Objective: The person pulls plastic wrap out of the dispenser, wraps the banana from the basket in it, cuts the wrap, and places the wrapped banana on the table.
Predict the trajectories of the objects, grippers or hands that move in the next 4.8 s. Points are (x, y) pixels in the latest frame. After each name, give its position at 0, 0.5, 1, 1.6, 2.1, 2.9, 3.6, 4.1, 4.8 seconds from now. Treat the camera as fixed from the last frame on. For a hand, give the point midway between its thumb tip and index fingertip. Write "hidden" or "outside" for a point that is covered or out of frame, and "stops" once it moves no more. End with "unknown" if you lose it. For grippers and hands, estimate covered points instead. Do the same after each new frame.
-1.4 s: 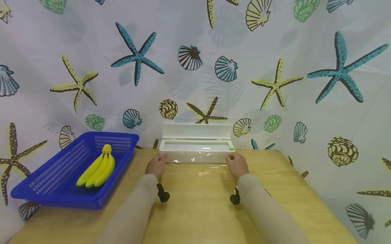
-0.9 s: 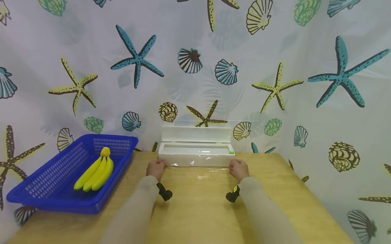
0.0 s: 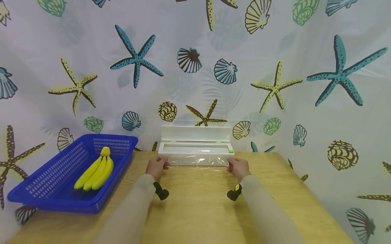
clear plastic wrap sheet: (197, 160) (197, 160) (197, 159) (197, 159) (198, 160) (198, 167) (199, 173) (198, 177) (199, 184)
left hand: (171, 157) (170, 156) (170, 153) (168, 151) (167, 153) (164, 161) (162, 172) (159, 179) (155, 196)
right hand: (227, 157) (228, 156) (229, 155) (231, 155) (233, 156) (236, 165) (240, 174) (245, 180) (251, 193)

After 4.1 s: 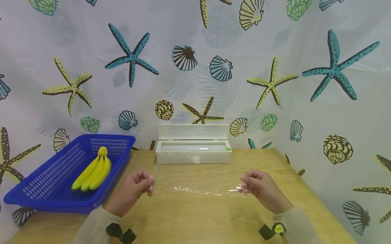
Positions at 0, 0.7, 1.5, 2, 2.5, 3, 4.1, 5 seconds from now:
yellow banana bunch: (95, 171) (95, 171) (95, 171) (95, 171) (95, 171) (95, 171) (95, 171) (107, 165)
clear plastic wrap sheet: (195, 175) (196, 182) (196, 192) (196, 198) stops
left hand: (156, 177) (152, 195) (148, 220) (152, 237) (150, 240) (153, 206) (107, 155) (111, 169)
right hand: (241, 177) (247, 189) (250, 209) (245, 223) (246, 228) (238, 203) (219, 172) (214, 171)

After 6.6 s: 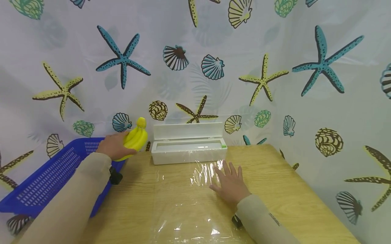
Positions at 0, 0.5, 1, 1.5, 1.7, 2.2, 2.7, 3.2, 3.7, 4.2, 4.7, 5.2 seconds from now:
yellow banana bunch: (134, 141) (161, 147) (185, 168) (204, 187) (206, 190) (207, 192) (199, 192) (199, 192) (199, 192) (199, 192) (199, 192) (197, 189)
clear plastic wrap sheet: (192, 198) (192, 198) (192, 198) (192, 198) (192, 198) (192, 198) (192, 198) (192, 198) (193, 189) (193, 182) (193, 178) (194, 178)
left hand: (138, 141) (163, 148) (185, 166) (202, 184) (205, 187) (206, 188) (200, 195) (184, 231) (184, 217) (180, 197) (180, 180) (182, 179)
right hand: (213, 173) (213, 174) (215, 175) (219, 175) (221, 176) (224, 172) (227, 166) (216, 206) (213, 224) (215, 197) (211, 180) (214, 180)

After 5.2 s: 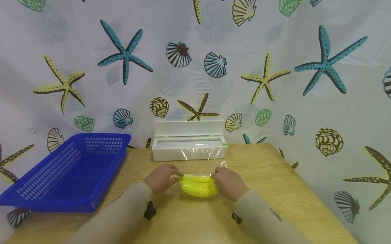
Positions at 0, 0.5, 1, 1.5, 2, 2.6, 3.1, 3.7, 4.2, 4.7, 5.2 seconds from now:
yellow banana bunch: (199, 186) (198, 186) (200, 186) (199, 181) (195, 174) (193, 168) (192, 167) (193, 165) (194, 165) (190, 165) (190, 165)
clear plastic wrap sheet: (195, 176) (194, 175) (195, 175) (195, 171) (194, 167) (192, 165) stops
left hand: (182, 176) (179, 168) (197, 185) (196, 178) (193, 168) (185, 157) (184, 156) (187, 155) (177, 151) (161, 149) (161, 150)
right hand: (215, 178) (216, 180) (214, 180) (206, 180) (205, 169) (201, 157) (200, 157) (202, 156) (207, 150) (225, 142) (224, 146)

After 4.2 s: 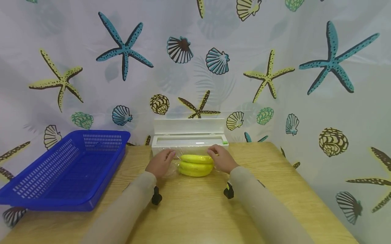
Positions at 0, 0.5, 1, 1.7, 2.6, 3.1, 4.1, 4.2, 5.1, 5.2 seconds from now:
clear plastic wrap sheet: (193, 163) (162, 164) stops
green sliding cutter tab: (225, 142) (226, 143) (225, 142) (222, 143) (202, 145) (197, 145) (176, 145) (175, 145) (167, 145) (166, 145)
left hand: (177, 150) (161, 147) (161, 149) (160, 148) (159, 148) stops
right hand: (208, 149) (226, 141) (225, 144) (222, 145) (202, 144) (196, 143) (178, 147) (177, 147) (169, 147) (168, 148)

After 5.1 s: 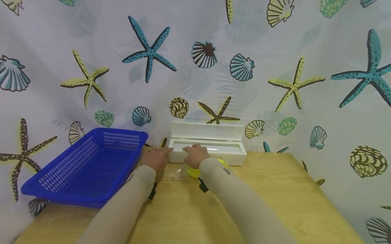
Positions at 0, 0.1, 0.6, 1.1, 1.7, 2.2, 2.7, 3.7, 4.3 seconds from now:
yellow banana bunch: (196, 171) (196, 171) (196, 171) (196, 171) (196, 171) (196, 171) (196, 171) (196, 183) (206, 188)
clear plastic wrap sheet: (189, 171) (189, 171) (189, 171) (189, 171) (189, 171) (189, 171) (189, 171) (194, 179) (203, 183)
green sliding cutter tab: (184, 149) (184, 149) (178, 149) (176, 148) stops
left hand: (173, 151) (173, 151) (171, 152) (159, 163) unknown
right hand: (186, 151) (185, 152) (180, 152) (178, 152) (174, 152) (173, 152) (179, 149) (194, 161) (201, 166)

